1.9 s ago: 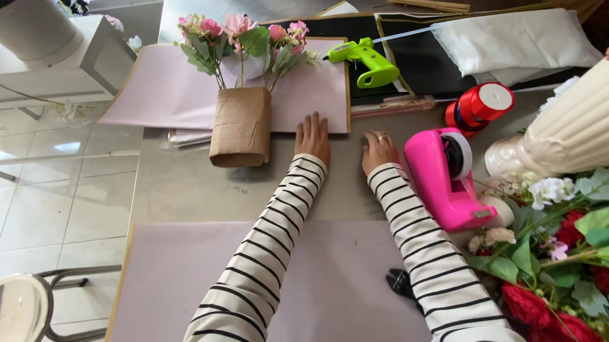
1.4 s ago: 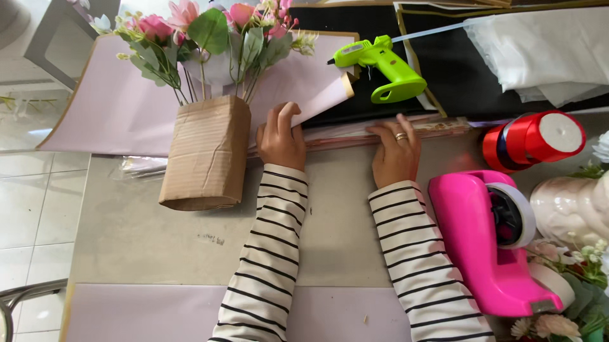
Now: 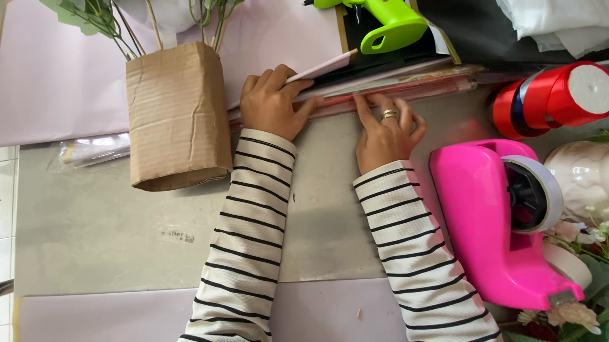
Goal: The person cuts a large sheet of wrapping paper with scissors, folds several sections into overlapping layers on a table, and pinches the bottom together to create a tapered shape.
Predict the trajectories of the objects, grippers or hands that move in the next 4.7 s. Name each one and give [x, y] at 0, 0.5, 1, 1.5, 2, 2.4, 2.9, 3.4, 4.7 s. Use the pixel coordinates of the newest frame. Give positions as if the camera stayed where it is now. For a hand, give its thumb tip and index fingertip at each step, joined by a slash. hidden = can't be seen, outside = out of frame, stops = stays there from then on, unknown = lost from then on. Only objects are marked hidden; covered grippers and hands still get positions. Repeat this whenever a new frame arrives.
stack of assorted wrapping papers: [304, 71] [315, 59] [319, 52] [314, 62] [317, 69] [314, 67] [316, 61] [320, 57] [277, 72]
left hand: [316, 93]/[307, 85] [316, 87]/[312, 76] [316, 81]/[306, 74] [334, 101]/[309, 89] [309, 83]/[304, 81] [308, 83]/[301, 82] [333, 100]/[322, 81] [328, 78]/[316, 84] outside/[290, 310]
right hand: [367, 129]/[356, 99] [369, 133]/[375, 87] [371, 119]/[354, 101] [367, 127]/[360, 77] [365, 130]/[360, 111] [365, 130]/[358, 86] [358, 127]/[371, 107] [366, 129]/[380, 118] outside/[439, 323]

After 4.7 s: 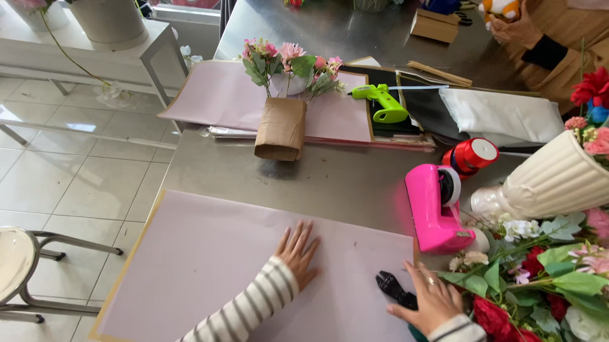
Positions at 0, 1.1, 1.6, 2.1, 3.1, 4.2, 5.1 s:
large pink gold-edged wrapping sheet: [252, 276] [280, 304] [278, 308] outside outside [262, 261] [256, 257]
black and green pliers: [400, 294] [492, 234] [496, 245] stops
left hand: [321, 270]/[319, 236] outside [294, 250]/[292, 225] outside outside [331, 330]/[329, 329] [262, 341]/[254, 307]
right hand: [388, 308]/[407, 261] [478, 242]/[515, 235] [362, 268]/[365, 248] outside outside [327, 316]/[326, 299] outside

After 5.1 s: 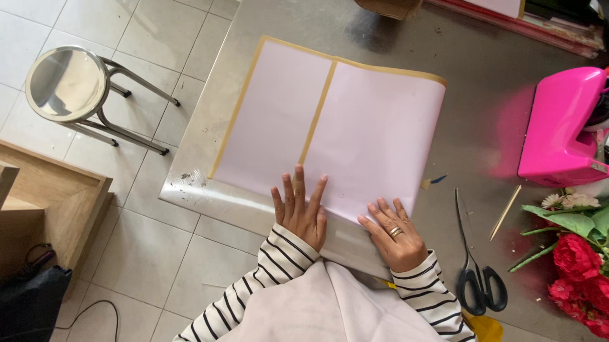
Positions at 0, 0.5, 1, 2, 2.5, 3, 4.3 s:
large pink gold-edged wrapping sheet: [328, 128] [339, 130] [341, 128] [336, 128] [335, 134] [340, 130] [338, 128]
black-handled scissors: [473, 263] [473, 263] [473, 263] [472, 260] [459, 303] [436, 318] [442, 266]
left hand: [323, 207]/[322, 175] [343, 203]/[338, 173] [345, 201]/[338, 172] [397, 188]/[399, 170] [416, 243]/[435, 182] [417, 225]/[437, 184] [424, 211]/[431, 175]
right hand: [369, 226]/[357, 219] [419, 216]/[415, 187] [387, 187]/[413, 158] [469, 296]/[480, 272] [451, 332]/[467, 311] outside/[438, 326] [411, 288]/[435, 281]

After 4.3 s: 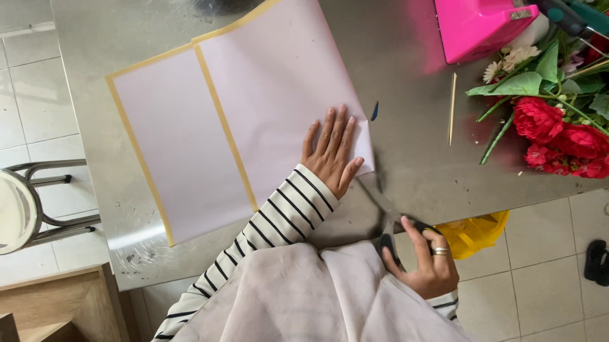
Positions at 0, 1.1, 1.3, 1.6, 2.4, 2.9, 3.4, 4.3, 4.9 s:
large pink gold-edged wrapping sheet: [243, 119] [243, 132] [238, 133] [242, 137] [249, 128] [249, 128] [264, 127] [266, 108] [251, 109]
small pink wrapping paper piece: hidden hidden hidden hidden [323, 110] [355, 123] [403, 54] outside outside
black-handled scissors: [392, 219] [379, 170] [375, 133] [344, 76] [408, 98] [409, 150] stops
left hand: [362, 161]/[352, 118] [362, 161]/[341, 119] [360, 165]/[336, 117] [364, 169]/[334, 118] [359, 187]/[377, 169] [354, 205]/[359, 174] [348, 200]/[343, 155] [279, 210]/[287, 195] [284, 199]/[290, 195]
right hand: [389, 236]/[406, 218] [372, 177]/[384, 158] [362, 150]/[369, 124] [345, 92]/[349, 63] [412, 117]/[421, 91] [423, 135]/[423, 134] unknown

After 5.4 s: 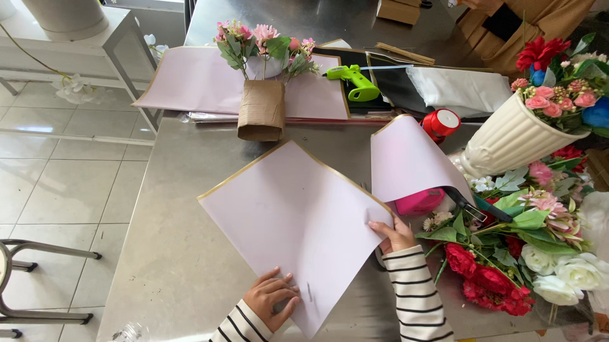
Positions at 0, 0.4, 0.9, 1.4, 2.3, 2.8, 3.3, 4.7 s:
large pink gold-edged wrapping sheet: [295, 228] [306, 244] [300, 210] [286, 230] [287, 229] [303, 222] [315, 217] [312, 217]
left hand: [297, 297]/[299, 295] [313, 261]/[316, 249] [190, 272]/[187, 268] [177, 291]/[177, 295] [272, 282]/[265, 255] [291, 291]/[287, 258] [306, 287]/[308, 258] [316, 257]/[288, 229]
right hand: [368, 225]/[377, 205] [315, 290]/[322, 265] [446, 214]/[450, 229] [404, 213]/[425, 204] [288, 272]/[300, 254] [318, 249]/[313, 229] [322, 248]/[322, 227] [333, 254]/[327, 235]

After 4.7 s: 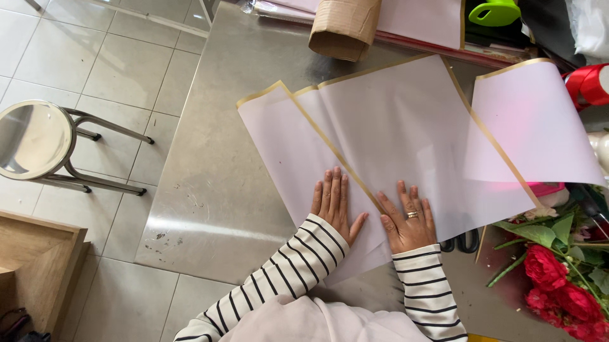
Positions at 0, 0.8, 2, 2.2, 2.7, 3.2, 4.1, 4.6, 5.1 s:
large pink gold-edged wrapping sheet: [371, 166] [350, 161] [349, 164] [351, 169] [354, 184] [356, 183] stops
left hand: [368, 215]/[344, 177] [377, 227]/[366, 188] [361, 215]/[354, 180] [359, 222]/[354, 186] [352, 232]/[353, 197] [355, 223]/[354, 189] [347, 230]/[359, 195] [344, 230]/[357, 195] [348, 218]/[360, 194]
right hand: [388, 216]/[387, 194] [386, 226]/[387, 222] [360, 214]/[363, 185] [358, 221]/[363, 192] [352, 234]/[362, 206] [351, 234]/[362, 206] [356, 243]/[366, 213] [398, 249]/[388, 226] [356, 257]/[359, 228]

